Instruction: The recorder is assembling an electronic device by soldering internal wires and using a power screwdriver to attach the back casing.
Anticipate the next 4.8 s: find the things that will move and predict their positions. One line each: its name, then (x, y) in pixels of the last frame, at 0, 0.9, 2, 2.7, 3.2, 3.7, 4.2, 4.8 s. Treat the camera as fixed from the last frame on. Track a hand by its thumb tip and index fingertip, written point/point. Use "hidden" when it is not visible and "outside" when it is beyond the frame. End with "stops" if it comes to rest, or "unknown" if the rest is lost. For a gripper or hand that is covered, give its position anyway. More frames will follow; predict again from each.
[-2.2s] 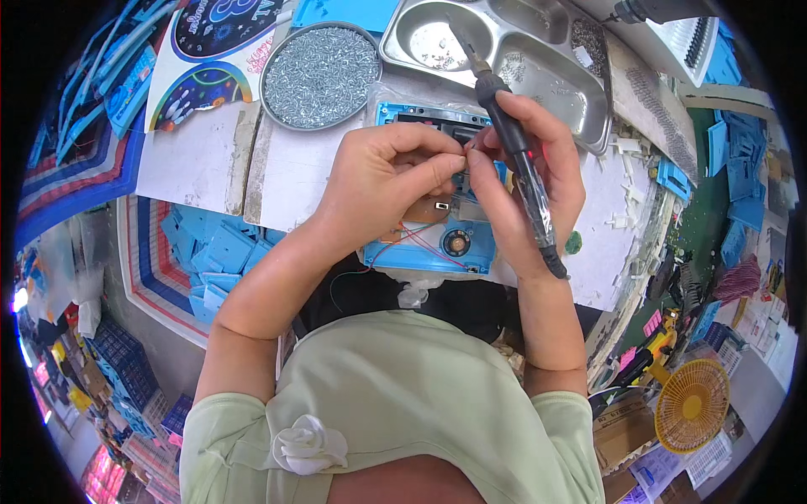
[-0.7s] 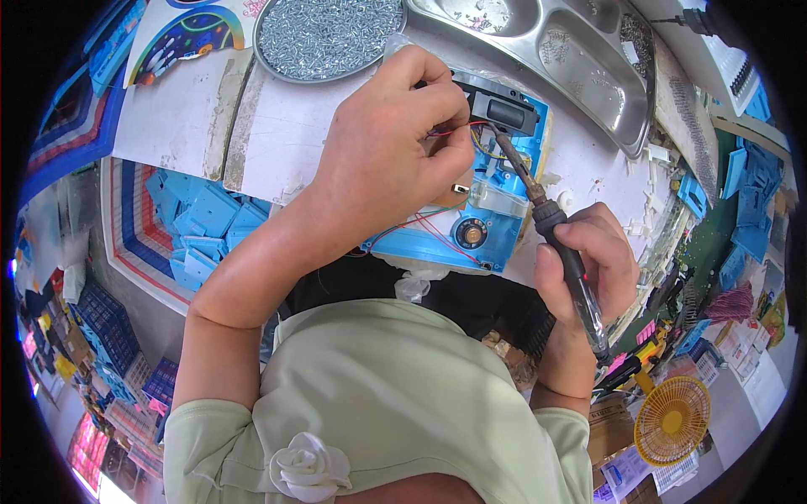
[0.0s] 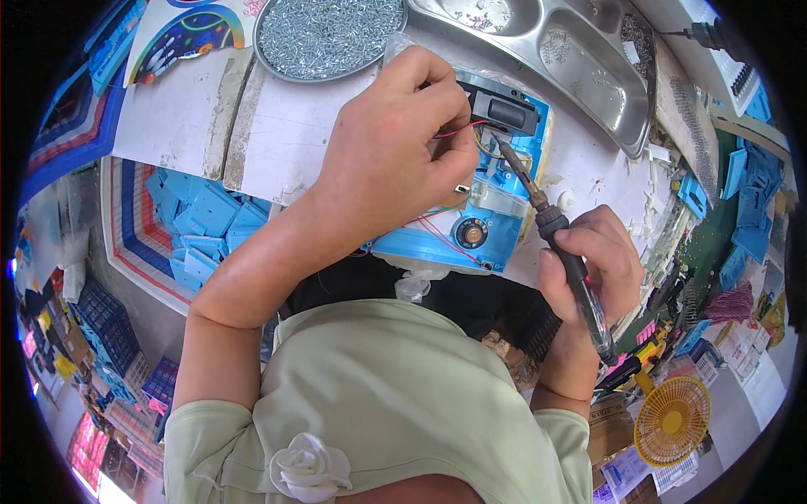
soldering iron: (557, 234) (559, 220) (633, 259) (553, 163) (549, 163) (542, 170) (555, 163) (634, 283)
left hand: (456, 130)/(455, 125) (457, 129)/(458, 121) (487, 205)/(497, 194) (485, 180)/(483, 173) (481, 179)/(476, 173) (481, 180)/(476, 174) (482, 177)/(478, 171) (463, 209)/(470, 203)
right hand: (537, 245)/(563, 230) (537, 232)/(565, 210) (624, 284)/(654, 266) (510, 187)/(550, 150) (510, 182)/(557, 144) (506, 188)/(553, 157) (505, 183)/(566, 151) (618, 302)/(645, 281)

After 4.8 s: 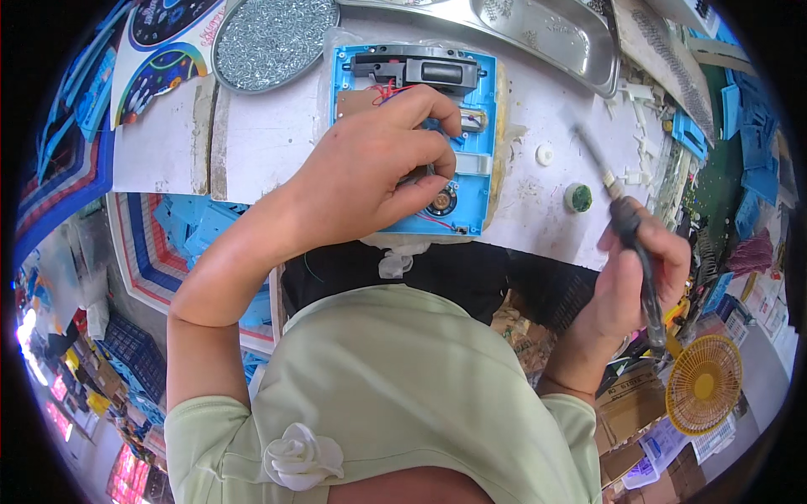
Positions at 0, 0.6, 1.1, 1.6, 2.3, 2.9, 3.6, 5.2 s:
soldering iron: (628, 227) (542, 248) (532, 245) (556, 255) (542, 250) (683, 314) hidden (706, 266)
left hand: (429, 178)/(434, 170) (426, 178)/(428, 173) (426, 179)/(428, 171) (429, 184)/(434, 176) (430, 193)/(437, 181) (424, 194)/(432, 184) (401, 186)/(417, 170) (413, 173)/(430, 147)
right hand: (612, 251)/(640, 224) (535, 263)/(549, 241) (528, 260)/(546, 238) (548, 269)/(569, 245) (533, 263)/(549, 240) (685, 321)/(683, 311) (703, 304)/(700, 290) (475, 120)/(507, 127)

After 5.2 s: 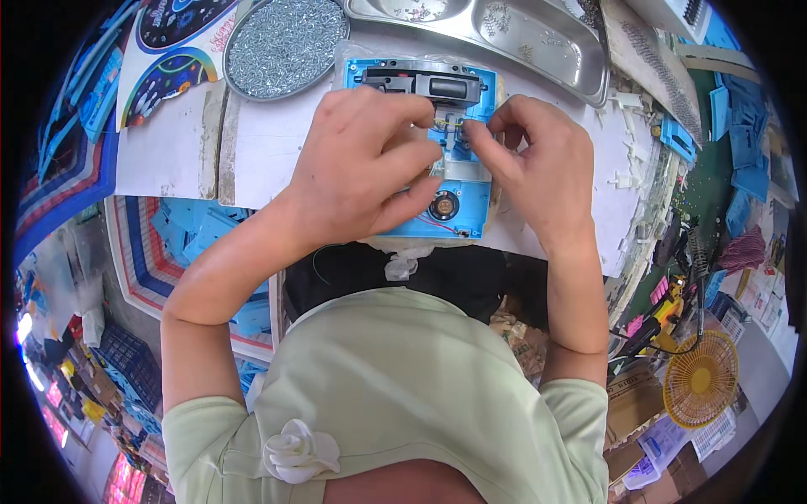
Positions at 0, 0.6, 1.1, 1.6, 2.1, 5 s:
left hand: (418, 180)/(435, 156) (436, 164)/(455, 135) (440, 167)/(464, 134) (426, 153)/(446, 127) (435, 157)/(464, 127) (403, 193)/(404, 185)
right hand: (474, 131)/(504, 136) (493, 133)/(506, 137) (478, 137)/(504, 145) (477, 129)/(492, 125) (484, 197)/(496, 178) unknown

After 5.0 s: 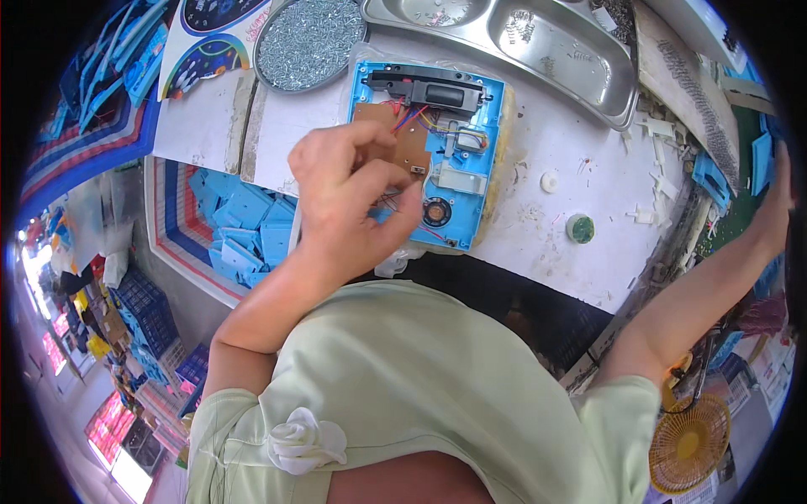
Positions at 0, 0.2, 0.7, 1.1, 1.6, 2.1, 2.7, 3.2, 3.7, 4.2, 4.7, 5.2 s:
blue plastic back cover: hidden hidden hidden hidden hidden hidden (761, 149) hidden (485, 110) (225, 82) (283, 79) (510, 78)
left hand: (404, 194)/(402, 187) (388, 173)/(397, 161) (422, 189)/(437, 177) (409, 187)/(426, 176) (393, 192)/(428, 180) (384, 202)/(422, 188) (376, 205)/(409, 193) (387, 204)/(412, 193) (243, 186)/(416, 113) (206, 140)/(210, 80) (255, 123)/(262, 77) (410, 94)/(421, 24)

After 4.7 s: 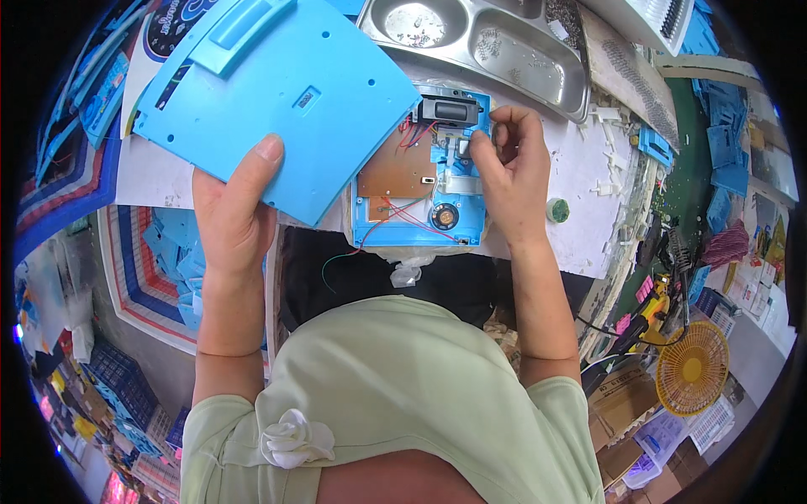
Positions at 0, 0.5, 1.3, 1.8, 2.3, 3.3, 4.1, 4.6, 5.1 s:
blue plastic back cover: (277, 101) (506, 94) (576, 153) (442, 159) (420, 160) stops
left hand: (263, 146)/(252, 100) (441, 110)/(425, 46) (445, 126)/(468, 78) (407, 181)/(375, 94) (370, 181)/(351, 130) (289, 78)/(281, 68) (307, 76)/(301, 72) (365, 111)/(352, 108) (287, 77)/(279, 70)
right hand: (478, 138)/(494, 119) (600, 131)/(608, 82) (626, 212)/(627, 177) (482, 215)/(517, 162) (467, 217)/(478, 158) (442, 160)/(437, 117) (325, 44)/(331, 41) (319, 38)/(326, 36) (493, 97)/(493, 90)

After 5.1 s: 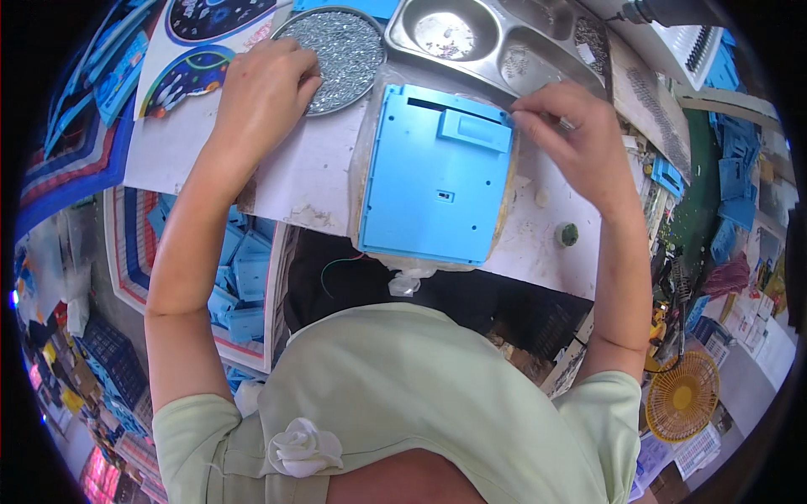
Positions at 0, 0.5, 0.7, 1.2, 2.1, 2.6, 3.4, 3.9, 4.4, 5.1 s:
gray power screwdriver: (672, 10) (672, 10) (672, 10) (672, 10) (672, 10) (672, 10) hidden hidden hidden (477, 332)
left hand: (312, 74)/(303, 66) (475, 189)/(475, 178) (471, 193)/(473, 182) (462, 192)/(462, 182) (269, 88)/(263, 85) (309, 65)/(299, 61) (373, 169)/(366, 161) (362, 181)/(361, 174) (451, 229)/(456, 217) (431, 200)/(435, 175)
right hand: (518, 117)/(519, 110) (525, 113)/(520, 99) (554, 134)/(548, 113) (566, 139)/(562, 119) (500, 200)/(505, 177) (355, 38)/(362, 35) (464, 229)/(472, 218) (524, 239)/(551, 193) unknown

